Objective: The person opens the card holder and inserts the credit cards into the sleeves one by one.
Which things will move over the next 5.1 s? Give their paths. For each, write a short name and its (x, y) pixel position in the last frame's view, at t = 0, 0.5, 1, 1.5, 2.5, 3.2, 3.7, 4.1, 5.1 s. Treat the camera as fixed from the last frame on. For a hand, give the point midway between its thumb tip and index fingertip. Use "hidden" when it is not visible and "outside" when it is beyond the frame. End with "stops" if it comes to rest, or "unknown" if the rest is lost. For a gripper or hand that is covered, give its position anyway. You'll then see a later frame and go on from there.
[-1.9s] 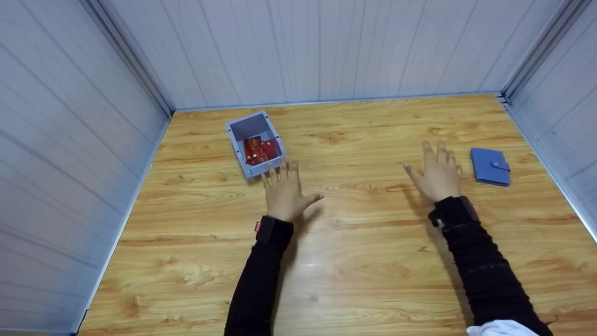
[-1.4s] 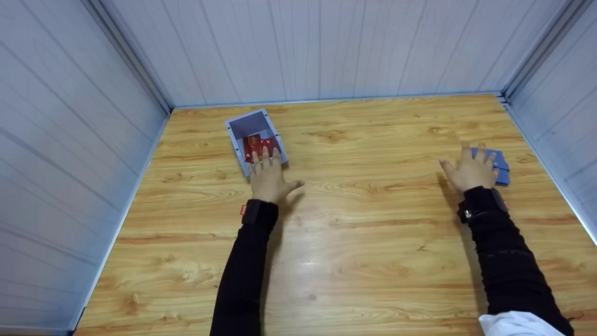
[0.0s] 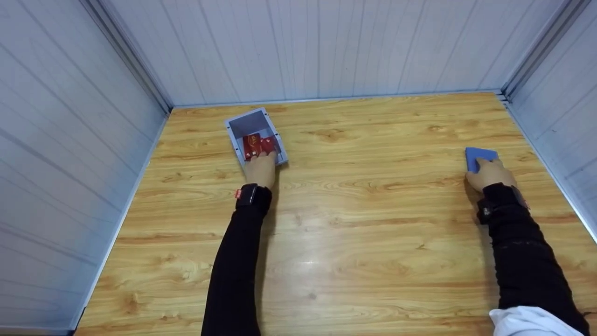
grey plastic storage bin: (256, 140) (263, 140) (266, 140) (271, 141) (283, 142) (294, 143) (303, 144) (310, 145) (324, 147)
blue card holder: (483, 162) (465, 163) (443, 168) (424, 173) (392, 185) (374, 195) (366, 202) (362, 205) (351, 216)
left hand: (270, 157) (278, 157) (284, 157) (287, 162) (298, 163) (309, 163) (320, 164) (327, 164) (340, 168)
right hand: (472, 163) (453, 165) (434, 169) (415, 174) (384, 189) (366, 200) (359, 206) (354, 211) (346, 225)

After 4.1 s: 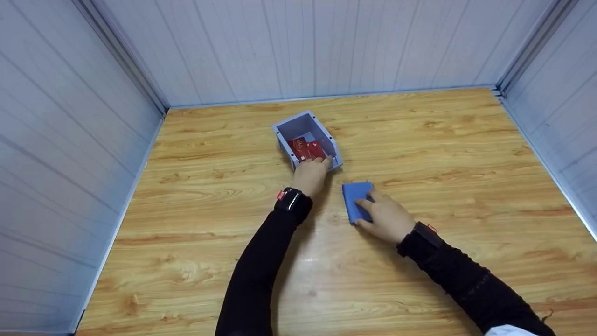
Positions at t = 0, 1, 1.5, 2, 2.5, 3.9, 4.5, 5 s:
grey plastic storage bin: (308, 143) (321, 145) (331, 147) (337, 148) (341, 150) stops
blue card holder: (360, 202) (349, 213) (344, 219) (340, 225) (338, 229) (343, 222) stops
left hand: (325, 162) (338, 166) (346, 170) (353, 171) (358, 172) (334, 219) (334, 225) (333, 226)
right hand: (352, 208) (345, 222) (340, 227) (337, 232) (334, 232) (345, 217) stops

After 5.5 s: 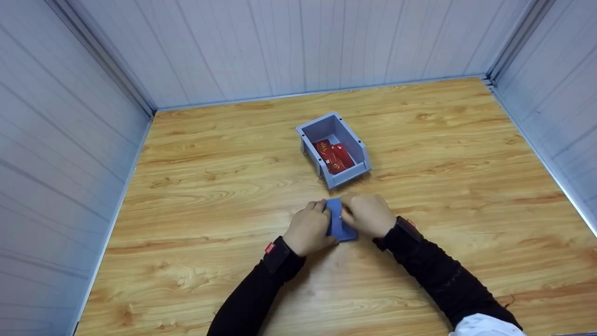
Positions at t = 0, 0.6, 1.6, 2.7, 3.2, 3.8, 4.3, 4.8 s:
blue card holder: (339, 219) (340, 219) (339, 220) (335, 214) (331, 221) (323, 223) stops
left hand: (329, 223) (329, 223) (330, 221) (349, 222) (325, 216) (306, 221) (306, 225) (306, 227)
right hand: (343, 210) (363, 205) (362, 212) (360, 216) stops

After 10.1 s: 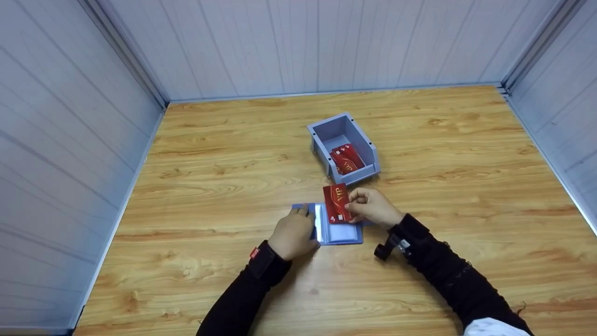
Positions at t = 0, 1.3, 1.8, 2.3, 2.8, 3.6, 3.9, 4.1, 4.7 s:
red VIP card: (337, 203) (337, 204) (335, 207) (329, 202) (312, 207) (315, 219) (318, 220) (320, 221) (328, 222)
left hand: (312, 225) (322, 201) (324, 197) (317, 194) (300, 195) (304, 207) (306, 209) (308, 209) (315, 210)
right hand: (343, 205) (342, 206) (341, 209) (341, 208) (346, 213) (350, 217) stops

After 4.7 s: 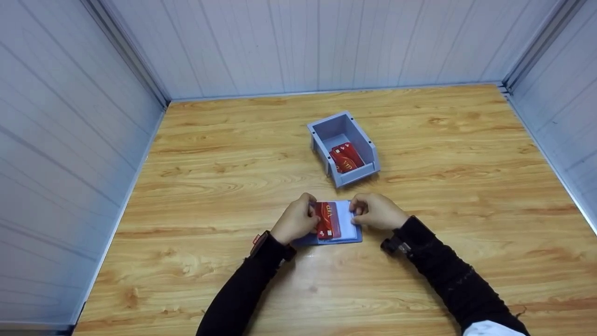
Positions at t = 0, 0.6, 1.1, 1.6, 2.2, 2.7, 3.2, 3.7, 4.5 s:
left hand: (315, 208) (324, 209) (324, 208) (316, 215) (312, 221) stops
right hand: (350, 216) (349, 216) (349, 216) (349, 216) (349, 216) (347, 203) (348, 161) (345, 153) (343, 161)

